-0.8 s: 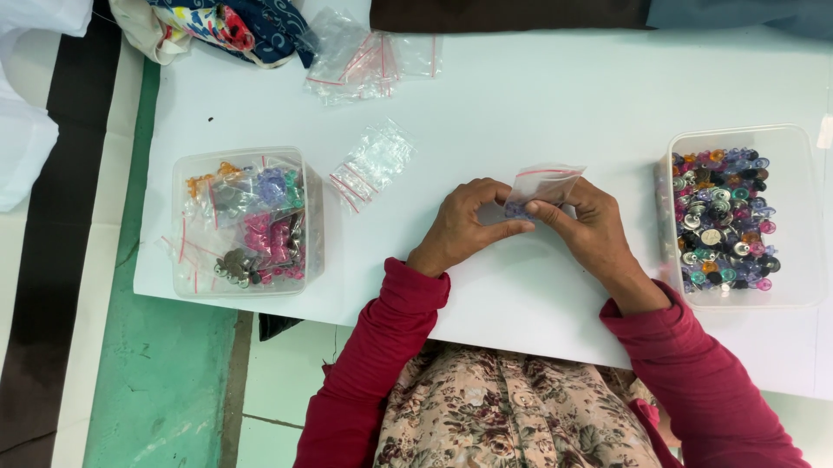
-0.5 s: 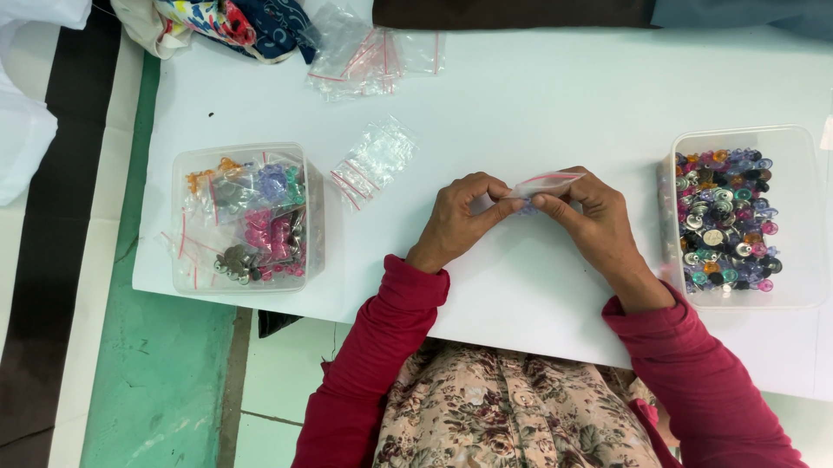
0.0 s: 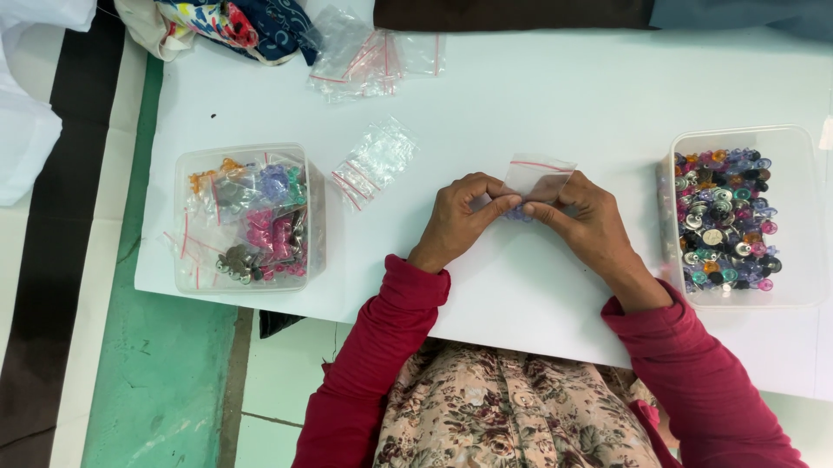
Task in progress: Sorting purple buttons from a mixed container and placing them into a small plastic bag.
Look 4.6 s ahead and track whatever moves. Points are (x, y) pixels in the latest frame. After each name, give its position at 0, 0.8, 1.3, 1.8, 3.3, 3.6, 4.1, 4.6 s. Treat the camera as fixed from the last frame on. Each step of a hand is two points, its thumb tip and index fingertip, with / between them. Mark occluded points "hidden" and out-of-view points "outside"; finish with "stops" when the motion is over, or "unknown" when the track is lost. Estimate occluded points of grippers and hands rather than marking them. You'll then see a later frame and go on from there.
small zip bag of purple buttons: (535, 186) (533, 203) (536, 203) (530, 210) (520, 213) (520, 209) (526, 219) (529, 217)
left hand: (515, 200)/(512, 203) (526, 212)/(512, 216) (529, 220)/(519, 219) (522, 210)/(516, 206) (519, 212)/(511, 207) (515, 214)/(512, 200) (514, 215)/(512, 212) (517, 212)/(514, 213)
right hand: (521, 204)/(525, 207) (530, 204)/(534, 199) (542, 198)/(545, 192) (513, 224)/(517, 215) (516, 221)/(518, 216) (534, 213)/(534, 208) (542, 208)/(540, 204) (500, 231)/(503, 222)

